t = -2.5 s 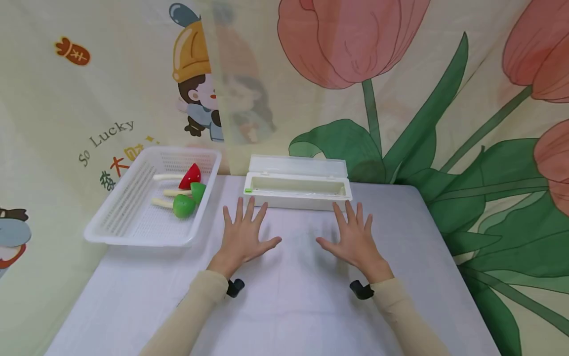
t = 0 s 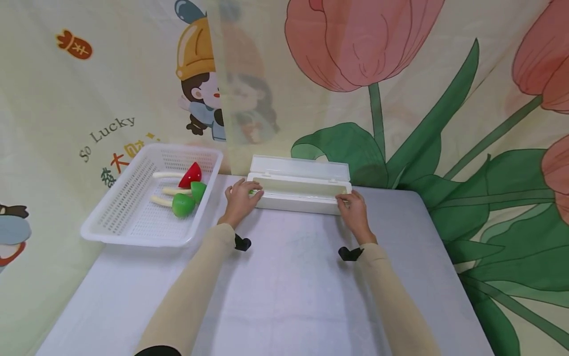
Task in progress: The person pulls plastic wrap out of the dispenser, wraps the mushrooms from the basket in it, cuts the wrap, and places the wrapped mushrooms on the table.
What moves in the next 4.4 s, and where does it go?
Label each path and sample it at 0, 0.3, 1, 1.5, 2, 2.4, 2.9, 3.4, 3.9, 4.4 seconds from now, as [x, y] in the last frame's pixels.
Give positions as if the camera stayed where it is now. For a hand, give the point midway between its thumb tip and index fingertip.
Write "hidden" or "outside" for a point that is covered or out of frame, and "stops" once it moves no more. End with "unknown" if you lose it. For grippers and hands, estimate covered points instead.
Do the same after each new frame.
left hand: [260, 190] [260, 190] [260, 187] [260, 184] [259, 176] [260, 180] [258, 183] [256, 186] [257, 180] [256, 175]
right hand: [337, 198] [337, 197] [338, 195] [340, 190] [343, 184] [338, 190] [338, 192] [340, 193] [345, 188] [347, 183]

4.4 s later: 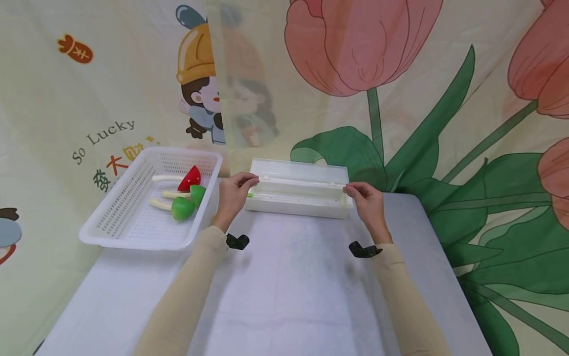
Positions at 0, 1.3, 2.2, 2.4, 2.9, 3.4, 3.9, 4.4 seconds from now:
clear plastic wrap sheet: [301, 185] [304, 181] [307, 175] [306, 174] [307, 172] [309, 172] [308, 188] [303, 224]
left hand: [255, 178] [256, 173] [254, 160] [254, 160] [253, 158] [252, 158] [248, 184] [257, 237]
right hand: [346, 186] [352, 180] [363, 169] [364, 168] [366, 166] [372, 164] [374, 185] [353, 238]

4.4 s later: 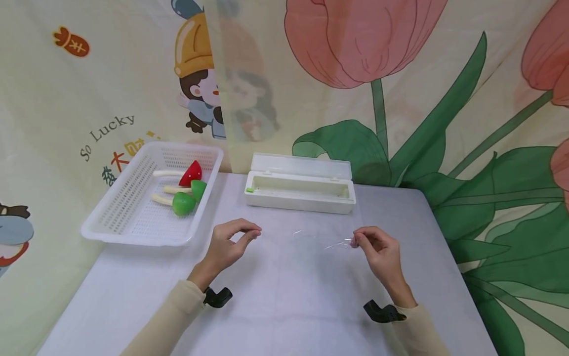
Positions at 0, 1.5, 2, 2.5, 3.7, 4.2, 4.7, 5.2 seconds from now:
clear plastic wrap sheet: [304, 221] [300, 243] [299, 247] stops
left hand: [257, 234] [256, 292] [248, 294] [253, 282] [256, 241] [220, 196] [187, 169] [172, 168]
right hand: [355, 236] [336, 287] [342, 294] [340, 279] [330, 256] stops

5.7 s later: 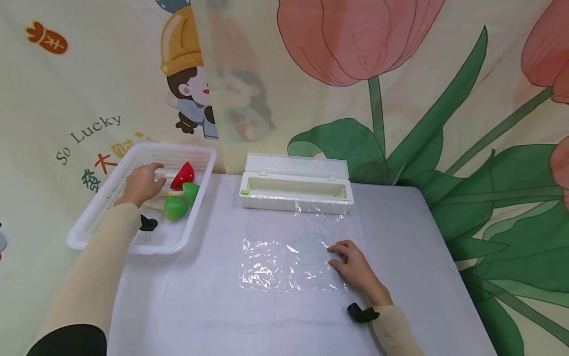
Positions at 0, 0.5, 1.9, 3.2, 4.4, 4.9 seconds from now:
red-capped toy mushroom: [176, 176] [177, 176] [179, 170] [291, 244] [311, 255] [311, 256]
left hand: [160, 173] [163, 178] [167, 173] [282, 248] [302, 258] [301, 259]

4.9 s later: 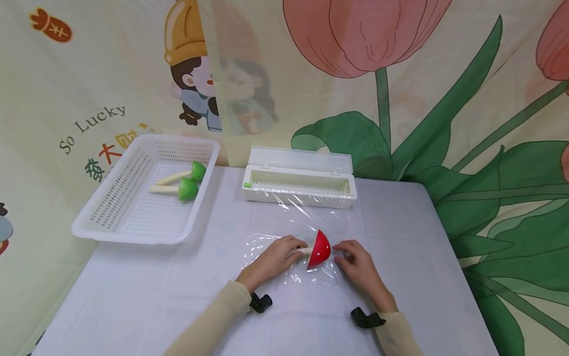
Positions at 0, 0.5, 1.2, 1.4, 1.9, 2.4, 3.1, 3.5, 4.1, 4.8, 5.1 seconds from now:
left hand: [304, 254] [303, 253] [304, 252] [304, 254] [304, 256] [304, 255] [303, 253] [292, 251] [250, 281] [247, 274] [251, 254]
right hand: [332, 255] [340, 273] [348, 285] [349, 278] [341, 254] [327, 241] [320, 239] [313, 239] stops

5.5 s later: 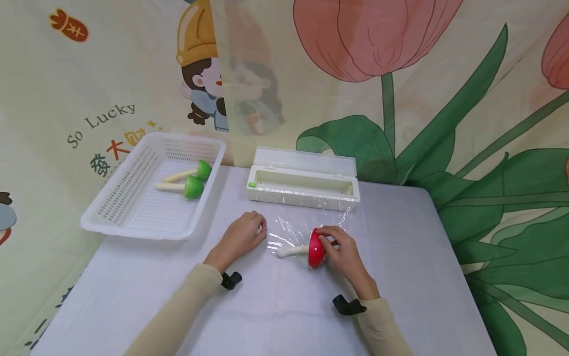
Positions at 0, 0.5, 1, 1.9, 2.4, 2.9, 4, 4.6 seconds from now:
red-capped toy mushroom: [309, 249] [307, 248] [306, 243] [304, 242] [303, 236] [301, 232] [296, 214] [296, 213]
clear plastic wrap sheet: [300, 231] [300, 230] [299, 228] [298, 228] [298, 223] [298, 219] [297, 209] [297, 208]
left hand: [259, 230] [265, 221] [280, 246] [285, 249] [285, 246] [284, 241] [277, 224] [274, 224]
right hand: [315, 237] [314, 235] [319, 229] [334, 217] [316, 237] [311, 231] [302, 207] [305, 203]

